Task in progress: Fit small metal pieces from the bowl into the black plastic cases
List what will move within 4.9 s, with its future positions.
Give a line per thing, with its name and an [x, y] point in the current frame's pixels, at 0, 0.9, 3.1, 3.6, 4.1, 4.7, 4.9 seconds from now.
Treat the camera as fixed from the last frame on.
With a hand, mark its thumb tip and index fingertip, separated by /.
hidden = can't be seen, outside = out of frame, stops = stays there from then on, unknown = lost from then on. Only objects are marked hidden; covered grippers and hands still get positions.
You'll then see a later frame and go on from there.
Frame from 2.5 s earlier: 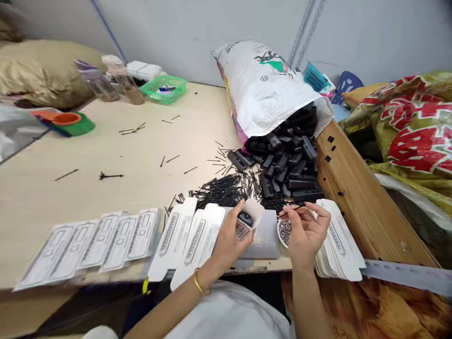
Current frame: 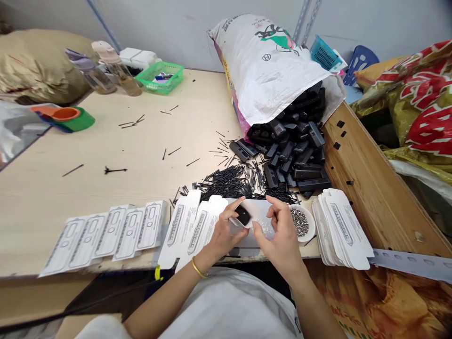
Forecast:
white printed carton: [240, 217] [238, 204] hidden hidden hidden hidden hidden
black plastic case: [242, 215] [239, 205] hidden hidden hidden hidden hidden
left hand: [245, 224]/[239, 218] [244, 209]/[234, 211] unknown
right hand: [260, 222]/[267, 199] [289, 209]/[289, 213] [300, 216]/[294, 214] [305, 216]/[301, 211] [272, 211]/[263, 203] [301, 223]/[296, 222] [296, 220]/[294, 217]

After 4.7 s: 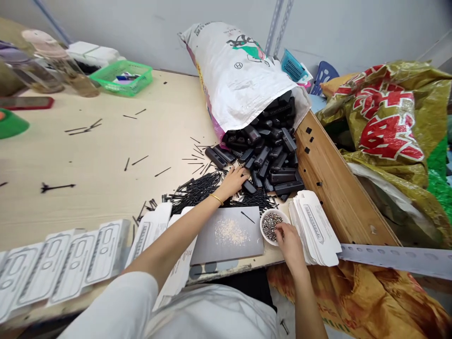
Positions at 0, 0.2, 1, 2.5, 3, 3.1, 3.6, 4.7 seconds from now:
black plastic case: [249, 186] [241, 189] [230, 214] [216, 223] [206, 225] [207, 237] [213, 220] [214, 220]
left hand: [240, 181]/[248, 178] [230, 189]/[240, 182] [220, 219]/[230, 208] [205, 215]/[211, 213] [199, 223]/[201, 217] [214, 240]/[212, 226] [214, 212]/[211, 210] [215, 210]/[211, 209]
right hand: [278, 228]/[273, 227] [273, 225]/[271, 222] [279, 218]/[277, 221] [238, 231]/[235, 233] [235, 237]/[232, 237] [248, 237]/[245, 235] [272, 221]/[269, 218] [283, 213]/[283, 218]

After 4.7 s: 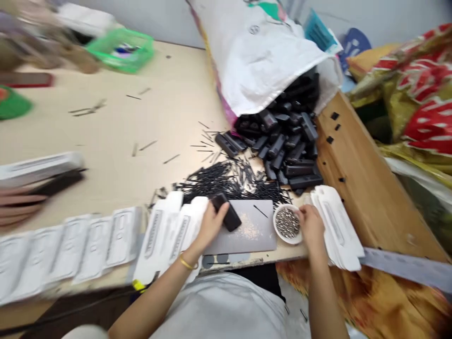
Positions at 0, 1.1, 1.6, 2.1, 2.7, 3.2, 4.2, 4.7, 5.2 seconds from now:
black plastic case: [226, 212] [223, 219] [223, 219] [223, 219] [239, 217] [232, 246] stops
white printed carton: [185, 234] [185, 234] [185, 234] [185, 234] [185, 234] [185, 244] [207, 270] [210, 273] [214, 291]
left hand: [228, 202]/[223, 200] [151, 209]/[153, 211] outside unknown
right hand: [299, 208]/[298, 213] [205, 223]/[213, 215] [300, 225]/[303, 222] [285, 224]/[284, 223] [283, 219]/[282, 221] [195, 232]/[199, 211] [214, 256]/[230, 241] [223, 259]/[236, 255] [220, 236]/[220, 233]

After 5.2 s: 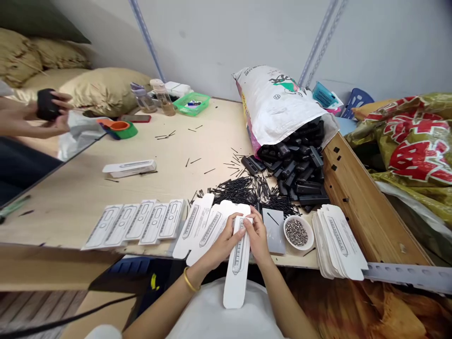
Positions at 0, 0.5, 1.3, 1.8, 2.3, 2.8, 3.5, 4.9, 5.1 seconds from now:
black plastic case: [259, 211] [262, 212] [264, 214] [261, 227] [253, 206] [254, 202] hidden hidden hidden
white printed carton: [238, 256] [234, 245] [230, 217] [244, 239] [250, 213] [253, 210] [251, 218] [146, 219] [146, 219]
black plastic case: hidden hidden hidden hidden hidden hidden hidden [252, 156] [256, 180]
thin black plastic stick: hidden hidden hidden hidden [266, 207] [271, 200] hidden hidden hidden
left hand: [245, 226]/[242, 212] [245, 220]/[228, 201] [237, 222]/[231, 206] [244, 244]/[254, 228] [255, 219]/[249, 199] [258, 217]/[247, 193] [255, 224]/[247, 194] [254, 170]/[247, 163] [254, 190]/[249, 183]
right hand: [245, 219]/[244, 220] [247, 207]/[244, 212] [263, 225]/[265, 214] [264, 232]/[255, 223] [271, 203]/[268, 204] [277, 192]/[280, 185] [255, 210]/[252, 208] [293, 221]/[293, 222] [278, 218]/[277, 217]

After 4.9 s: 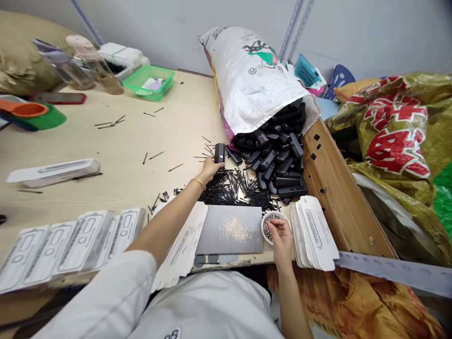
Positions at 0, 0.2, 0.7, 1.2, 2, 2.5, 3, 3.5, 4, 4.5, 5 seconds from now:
black plastic case: [220, 153] [218, 192] [202, 216] [206, 219] [199, 241] [183, 231] [214, 225] [206, 235] stops
white printed carton: [185, 245] [185, 245] [185, 245] [185, 245] [185, 245] [185, 245] [185, 245] [172, 245] [193, 245] [195, 255] [186, 247]
left hand: [228, 167]/[220, 158] [226, 192]/[221, 183] [216, 207]/[217, 205] [217, 208]/[216, 208] [214, 245]/[215, 230] [215, 231]/[215, 214] [222, 229]/[222, 211] [191, 234]/[187, 212] [211, 217]/[210, 204] [217, 225]/[203, 199] [203, 203]/[200, 194]
right hand: [269, 224]/[270, 223] [254, 222]/[253, 220] [242, 224]/[240, 224] [235, 225]/[233, 227] [250, 230]/[254, 226] [250, 229]/[249, 230] [228, 218]/[227, 218] [198, 218]/[202, 218] [214, 210]/[214, 207] [214, 206]/[217, 210] [206, 211]/[204, 204]

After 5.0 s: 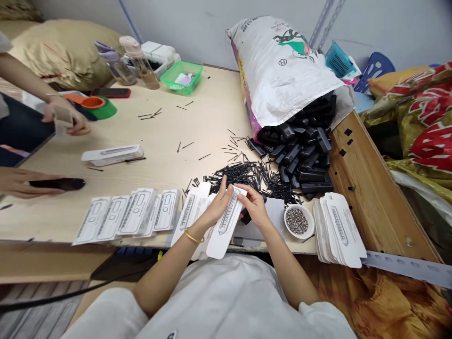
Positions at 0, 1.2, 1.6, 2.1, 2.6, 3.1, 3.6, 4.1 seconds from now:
black plastic case: [245, 216] [278, 200] [266, 190] [249, 199] [255, 197] [252, 194] hidden hidden
white printed carton: [227, 221] [234, 200] [244, 203] [249, 200] [255, 198] [254, 194] [250, 194] [238, 204]
thin black plastic stick: hidden hidden hidden [262, 193] [269, 185] [269, 189] hidden hidden
left hand: [235, 187]/[228, 180] [243, 211]/[235, 187] [241, 211]/[240, 190] [254, 206]/[244, 186] [259, 206]/[250, 183] [257, 204]/[247, 181] [253, 204]/[242, 182] [250, 212]/[246, 188]
right hand: [239, 194]/[236, 188] [274, 194]/[280, 183] [262, 192]/[265, 182] [266, 191]/[265, 193] [276, 183]/[275, 173] [271, 192]/[283, 177] [255, 198]/[250, 197] [248, 201]/[246, 195]

